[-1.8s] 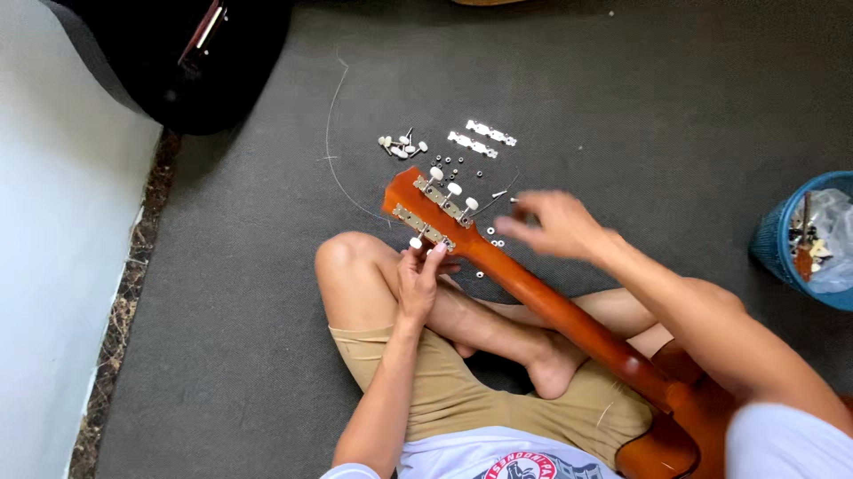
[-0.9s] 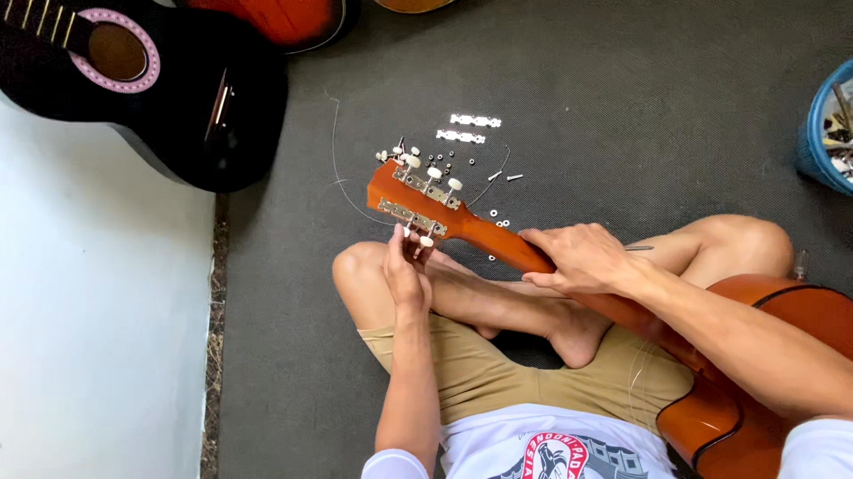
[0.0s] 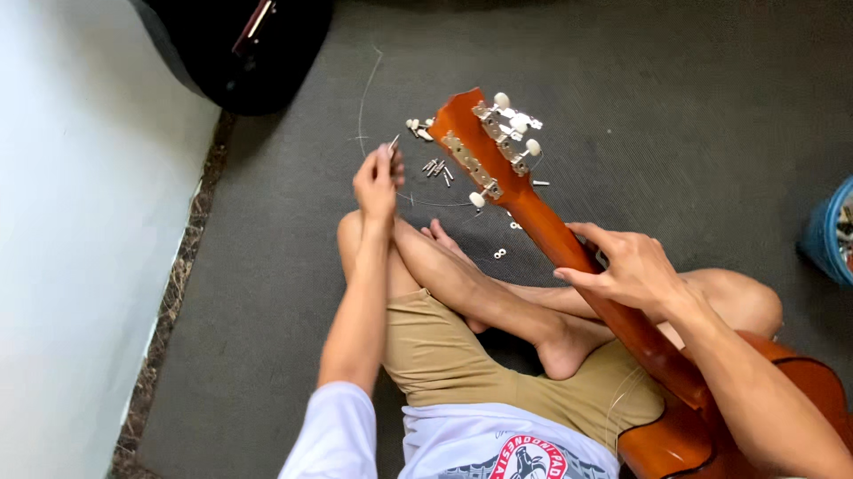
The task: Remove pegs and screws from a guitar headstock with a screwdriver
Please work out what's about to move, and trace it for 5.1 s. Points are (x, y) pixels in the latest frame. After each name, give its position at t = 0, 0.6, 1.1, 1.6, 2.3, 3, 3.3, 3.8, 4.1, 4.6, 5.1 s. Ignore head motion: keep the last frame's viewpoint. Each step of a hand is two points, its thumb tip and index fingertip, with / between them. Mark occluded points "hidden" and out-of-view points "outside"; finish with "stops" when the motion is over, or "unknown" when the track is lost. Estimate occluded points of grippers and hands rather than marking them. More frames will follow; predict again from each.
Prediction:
orange-brown acoustic guitar: (666, 366) (674, 373) (670, 371) (669, 373) (679, 391) (673, 384) (675, 384) (673, 375) (675, 376) (680, 387) (677, 395)
black-handled screwdriver: (600, 257) (591, 261) hidden hidden hidden hidden hidden (642, 226) (622, 219) (566, 237) (538, 232)
white-knobbed tuning peg: (392, 146) (412, 134) (421, 134) hidden hidden hidden hidden hidden hidden hidden hidden
left hand: (384, 147)/(397, 150) (409, 135)/(409, 129) (416, 124)/(416, 131) (417, 132)/(424, 155) (436, 139)/(437, 143) (450, 195)/(462, 177) (478, 206)/(469, 185) (481, 209)/(472, 188) (476, 216)/(473, 197) (470, 221)/(470, 194) (457, 222)/(461, 197)
right hand: (564, 273)/(570, 227) (555, 276)/(556, 232) (556, 278)/(560, 235) (555, 277)/(558, 235) (554, 283)/(558, 237) (553, 280)/(560, 237) (559, 281)/(562, 238) (627, 226)/(622, 189) (599, 216)/(593, 209) (547, 247)/(568, 228) (532, 245)/(552, 230)

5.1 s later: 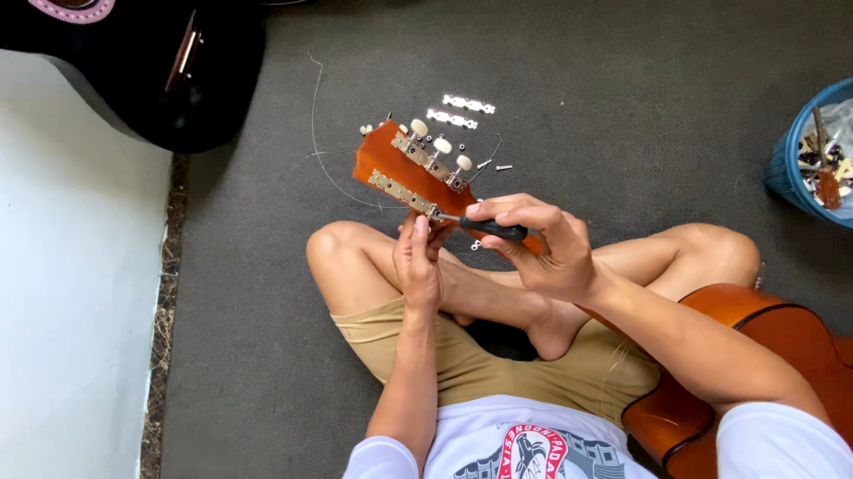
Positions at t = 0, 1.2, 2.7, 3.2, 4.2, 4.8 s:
black-handled screwdriver: (485, 226) (460, 237) stops
left hand: (420, 223)/(422, 197) (431, 225)/(431, 208) stops
right hand: (483, 239)/(497, 223) (466, 252)/(467, 252) (474, 257)/(479, 253) (469, 255)/(474, 261) (471, 258)/(473, 261) (475, 248)/(473, 253)

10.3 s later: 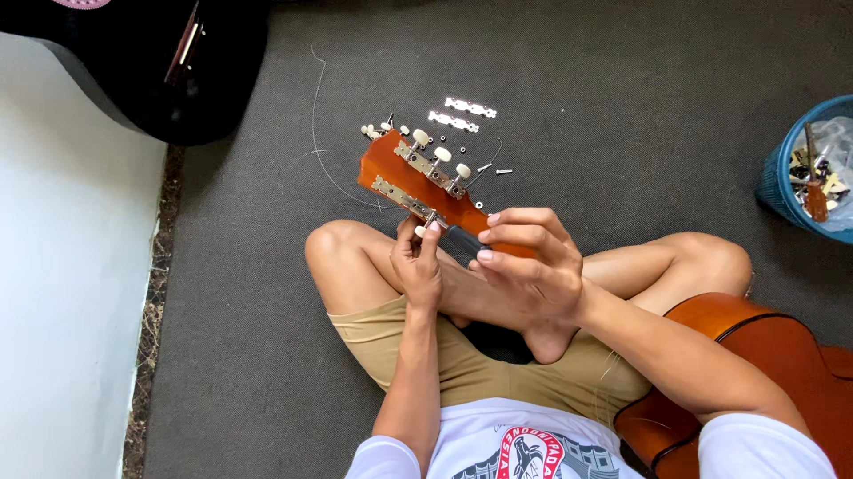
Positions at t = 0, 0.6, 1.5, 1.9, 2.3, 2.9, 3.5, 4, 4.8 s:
orange-brown acoustic guitar: (656, 363) (659, 364) (663, 353) (652, 350) (645, 347) stops
black-handled screwdriver: (467, 241) (461, 241) (481, 207) (460, 205) (457, 204) stops
left hand: (435, 224)/(429, 212) (437, 223)/(436, 218) (443, 214)/(444, 214) (447, 209)/(448, 218) stops
right hand: (475, 257)/(477, 258) (478, 257)/(476, 254) (489, 221)/(492, 211) (470, 217)/(469, 212) (466, 216)/(467, 209) (462, 215)/(462, 206) (457, 218)/(458, 211) (461, 216)/(460, 212) (462, 211)/(460, 205)

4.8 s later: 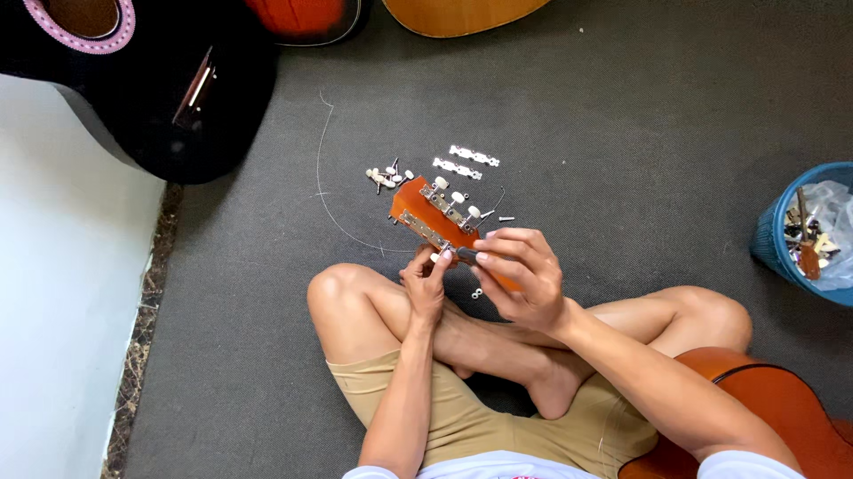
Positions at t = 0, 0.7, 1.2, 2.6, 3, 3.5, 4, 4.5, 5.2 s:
orange-brown acoustic guitar: (653, 402) (659, 396) (648, 375) (649, 399) (649, 396) (649, 397) (648, 399) (646, 400) (649, 407)
right hand: (475, 264)/(475, 259) (478, 258)/(479, 255) (484, 258)/(487, 249) (480, 262)/(480, 255) (479, 264)/(474, 261) (480, 264)/(478, 260) (462, 261)/(454, 258) (456, 258)/(448, 254) (447, 259)/(455, 274)

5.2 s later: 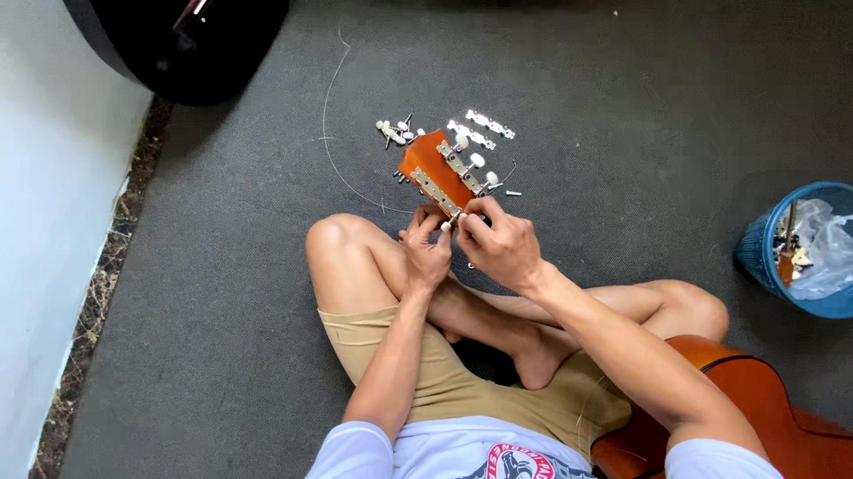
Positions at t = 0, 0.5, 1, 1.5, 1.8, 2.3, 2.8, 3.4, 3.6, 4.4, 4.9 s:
orange-brown acoustic guitar: (637, 379) (627, 373) (627, 373) (620, 371) (602, 363) (603, 364) (626, 377) (632, 382) (632, 383) (629, 387) (633, 391)
black-handled screwdriver: hidden (549, 220) (592, 199) (544, 183) (524, 176) (499, 168) hidden hidden hidden hidden hidden
white-knobbed tuning peg: (446, 225) (446, 225) (446, 225) (446, 225) (446, 225) (446, 225) (446, 225) (446, 224) (445, 228) (381, 148) (398, 141)
left hand: (448, 222)/(453, 227) (423, 196)/(418, 191) (402, 177)/(401, 171) (411, 183)/(407, 188) (415, 183)/(411, 188) (416, 182)/(412, 186) (428, 183)/(429, 200) (449, 217)/(450, 235) (445, 221)/(446, 237) (379, 147)/(378, 149) (362, 131)/(399, 133)
right hand: (466, 217)/(472, 233) (532, 199)/(535, 210) (578, 176)/(575, 179) (495, 183)/(499, 187) (484, 174)/(488, 175) (496, 170)/(492, 155) (493, 272)/(500, 233) (503, 265)/(508, 230) stops

